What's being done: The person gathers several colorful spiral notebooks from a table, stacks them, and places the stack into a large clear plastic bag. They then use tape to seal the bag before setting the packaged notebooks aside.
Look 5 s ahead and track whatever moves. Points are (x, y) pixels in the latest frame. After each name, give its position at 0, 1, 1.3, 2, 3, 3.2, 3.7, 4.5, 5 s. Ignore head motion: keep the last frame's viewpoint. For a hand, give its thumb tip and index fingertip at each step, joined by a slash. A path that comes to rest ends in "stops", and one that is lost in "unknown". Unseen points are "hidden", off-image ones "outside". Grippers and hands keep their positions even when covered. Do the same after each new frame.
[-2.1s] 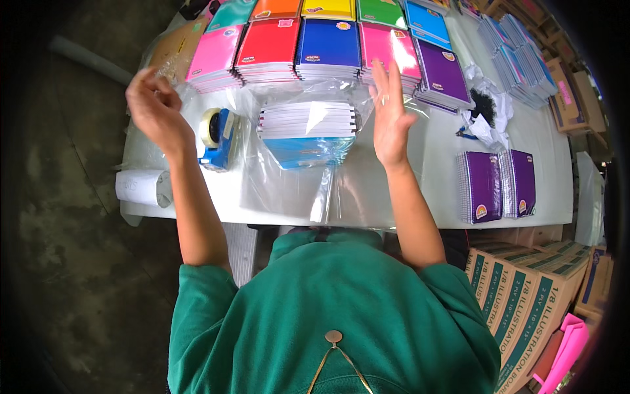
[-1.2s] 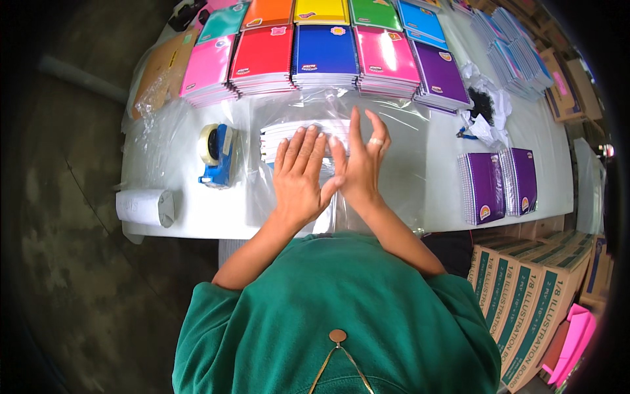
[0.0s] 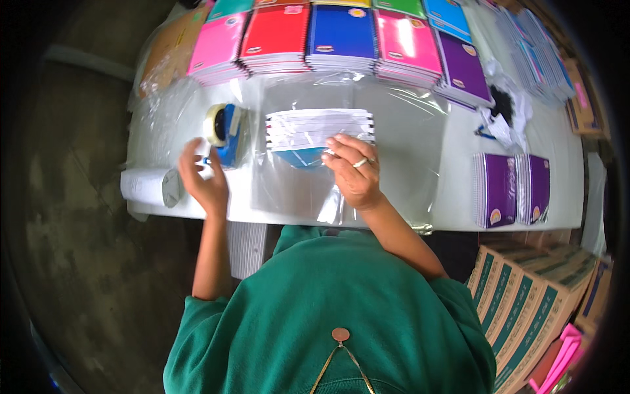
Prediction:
plastic-wrapped notebook bundle: (319, 136) (316, 136) (311, 143) (418, 194) (509, 189) stops
purple spiral notebook: (463, 67) (463, 67) (463, 67) (463, 67) (463, 67) (463, 67) (463, 67) (452, 68) (376, 59)
dark blue spiral notebook: (342, 32) (342, 32) (342, 32) (342, 32) (342, 32) (342, 32) (342, 32) (334, 30) outside
clear plastic wrapping sheet: (349, 163) (349, 163) (349, 163) (349, 163) (349, 163) (349, 163) (342, 150) (340, 143) (340, 143)
left hand: (211, 150)/(204, 142) (203, 146)/(229, 150) (314, 166)/(312, 193) (381, 157)/(383, 161) (352, 134)/(348, 122) (263, 163)/(256, 148) (275, 193)/(255, 172) (364, 46)/(347, 24) (256, 7)/outside
right hand: (329, 158)/(329, 158) (330, 162)/(330, 160) (329, 159)/(312, 143) (410, 245)/(414, 238) (495, 215)/(503, 223) (498, 216)/(506, 237) (396, 198)/(419, 179) (470, 62)/(480, 65) (407, 115)/(396, 105)

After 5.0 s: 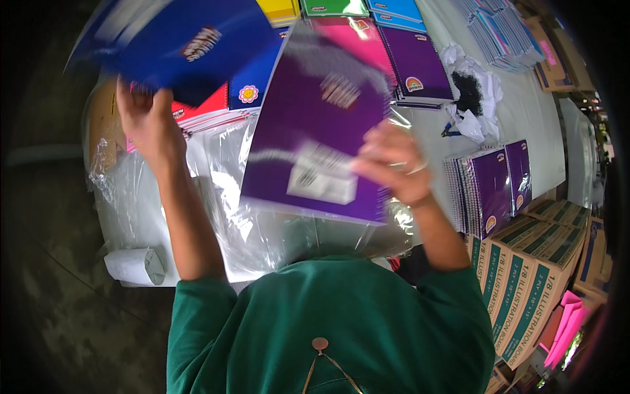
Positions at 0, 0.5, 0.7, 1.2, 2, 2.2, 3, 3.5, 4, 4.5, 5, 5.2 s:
purple spiral notebook: (320, 128) (306, 131) stops
dark blue spiral notebook: (172, 41) (265, 155) stops
red spiral notebook: (202, 103) (202, 103) (193, 84) (299, 176) (302, 141) stops
hot pink spiral notebook: (359, 41) (359, 41) (346, 50) (361, 27) (511, 199) (326, 191) (354, 210) (354, 210) (354, 210) (354, 210) (354, 210) hidden
light pink spiral notebook: (146, 109) (146, 109) (146, 109) (146, 109) (229, 176) (281, 202) (266, 203) (266, 203) (266, 203) (266, 203) hidden hidden
teal spiral notebook: (152, 49) (152, 49) (152, 49) (152, 49) (152, 49) (152, 49) (146, 53) (200, 125) (256, 164) (256, 164) (256, 164) hidden
yellow spiral notebook: (280, 10) (280, 10) (280, 10) (280, 10) (280, 10) (280, 10) (261, 2) outside (307, 188) stops
orange spiral notebook: (200, 23) (200, 23) (200, 23) (200, 23) (200, 23) (200, 23) (200, 23) (200, 23) (200, 23) (199, 32) (250, 208) (279, 199)
green spiral notebook: (335, 7) (335, 7) (335, 7) (335, 7) (335, 7) (335, 7) (335, 7) (335, 7) (335, 7) (322, 4) (425, 16) (333, 178)
left hand: (166, 78)/(142, 60) (219, 131)/(224, 93) (206, 113)/(207, 91) (316, 228)/(309, 201) (212, 161)/(212, 136) (251, 185)/(264, 168) (168, 46)/(156, 47) (206, 130)/(203, 119) (189, 35)/(178, 28) (195, 46)/(171, 58) (259, 212)/(252, 211) (272, 222)/(257, 234)
right hand: (368, 170)/(354, 165) (386, 63)/(401, 48) (349, 60)/(387, 44) (397, 12)/(401, 6) (491, 154)/(502, 144) (344, 191)/(348, 171) outside (464, 17)/(479, 3) (318, 109)/(302, 107) (321, 10)/outside (451, 29)/(441, 14) (344, 181)/(352, 171)

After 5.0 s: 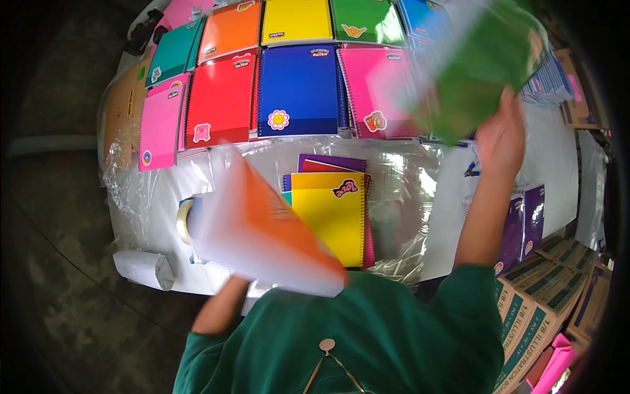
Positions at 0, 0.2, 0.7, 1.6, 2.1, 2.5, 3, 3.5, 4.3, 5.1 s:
orange spiral notebook: (271, 227) (299, 221) (285, 213) (285, 213) hidden hidden hidden hidden hidden hidden
green spiral notebook: (482, 69) (356, 208) (341, 223) (369, 233) hidden hidden hidden hidden hidden hidden
light blue spiral notebook: (421, 20) (421, 20) (438, 24) (322, 233) hidden hidden hidden hidden hidden hidden
stack of assorted spiral notebooks: hidden hidden hidden hidden (306, 282) (313, 289) (315, 291) (326, 280) (322, 277) (333, 235)
left hand: (279, 232)/(271, 229) (289, 242)/(273, 250) (338, 242)/(326, 207) (309, 220)/(280, 192) (282, 311)/(243, 240) (295, 305)/(248, 237) (294, 311)/(259, 242) (308, 294)/(279, 242) (306, 302)/(276, 243) (303, 264)/(299, 239)
right hand: (505, 89)/(497, 68) (367, 214)/(376, 205) (468, 46)/(478, 54) (361, 212)/(357, 205) (341, 299)/(376, 239) (351, 314)/(386, 226) (337, 313)/(359, 249) (345, 306)/(378, 240) (346, 311)/(357, 236) (349, 261)/(357, 232)

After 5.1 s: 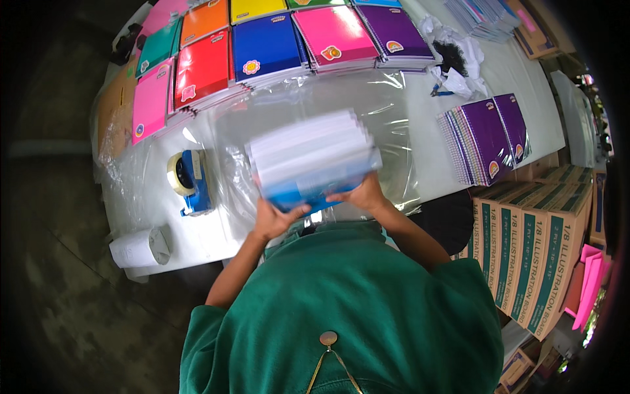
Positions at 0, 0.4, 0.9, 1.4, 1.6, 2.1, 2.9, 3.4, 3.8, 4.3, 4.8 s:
stack of assorted spiral notebooks: (313, 163) (304, 144) stops
left hand: (293, 208)/(283, 184) (292, 165)/(279, 166) (278, 156)/(261, 133) (242, 164)/(234, 155) (241, 153)/(232, 150) (230, 147)/(229, 147) (229, 134)/(232, 152) (237, 162)/(239, 168) (247, 146)/(248, 147) (247, 152)/(238, 163) (237, 148)/(239, 152)
right hand: (334, 180)/(336, 156) (316, 155)/(335, 166) (334, 138)/(338, 120) (386, 142)/(393, 134) (382, 133)/(398, 122) (403, 128)/(402, 127) (390, 109)/(387, 110) (391, 119)/(386, 116) stops

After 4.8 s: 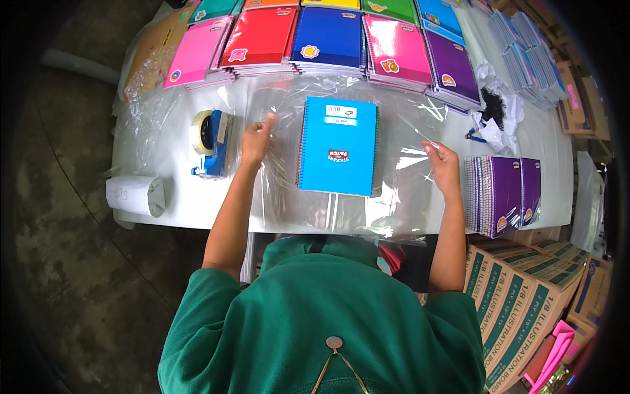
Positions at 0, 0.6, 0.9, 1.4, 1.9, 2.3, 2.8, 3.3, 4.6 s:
stack of assorted spiral notebooks: (338, 147) (338, 147) (338, 147) (338, 147) (339, 144) (341, 160) (337, 159) (340, 158) (343, 158)
left hand: (268, 126)/(268, 130) (257, 102)/(257, 99) (280, 94)/(274, 98) (287, 169)/(273, 161) (327, 156)/(318, 167) (336, 172)/(334, 128) (314, 82)/(310, 72) (339, 159)/(337, 126) (216, 126)/(227, 126)
right hand: (425, 145)/(420, 141) (424, 147)/(419, 143) (427, 111)/(419, 109) (402, 158)/(411, 144) (363, 151)/(368, 161) (330, 169)/(335, 168) (328, 169)/(337, 175) (328, 170)/(332, 172) (339, 177)/(340, 126)

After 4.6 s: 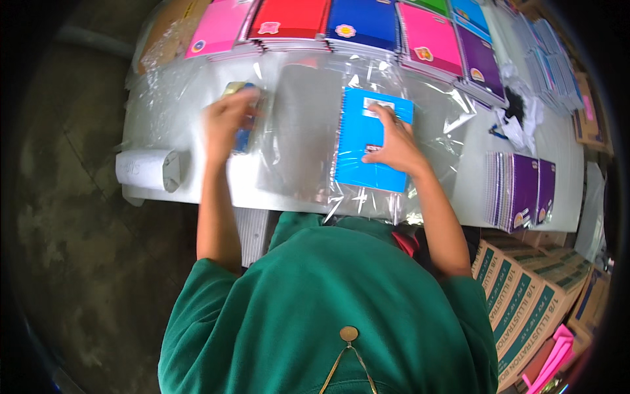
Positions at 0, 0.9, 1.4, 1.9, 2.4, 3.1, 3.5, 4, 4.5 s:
stack of assorted spiral notebooks: (374, 139) (377, 127) (378, 130) (374, 121) (375, 120) (374, 118) (381, 117) (384, 116) (361, 122)
clear plastic wrapping sheet: (372, 140) (382, 127) (385, 128) (380, 116) (384, 117) (379, 118) (380, 118) (383, 116) (363, 122)
left hand: (247, 96)/(257, 97) (342, 111)/(350, 92) (345, 148)/(316, 89) (387, 148)/(388, 123) (378, 65)/(400, 33) (286, 140)/(290, 137) (221, 134)/(230, 137) (272, 107)/(277, 115) (361, 144)/(353, 167)
right hand: (368, 158)/(372, 107) (396, 143)/(428, 104) (399, 158)/(447, 113) (415, 116)/(449, 101) (381, 145)/(371, 123) (385, 139)/(386, 145) (387, 138)/(391, 147) (390, 139)/(393, 147) (377, 139)/(374, 101)

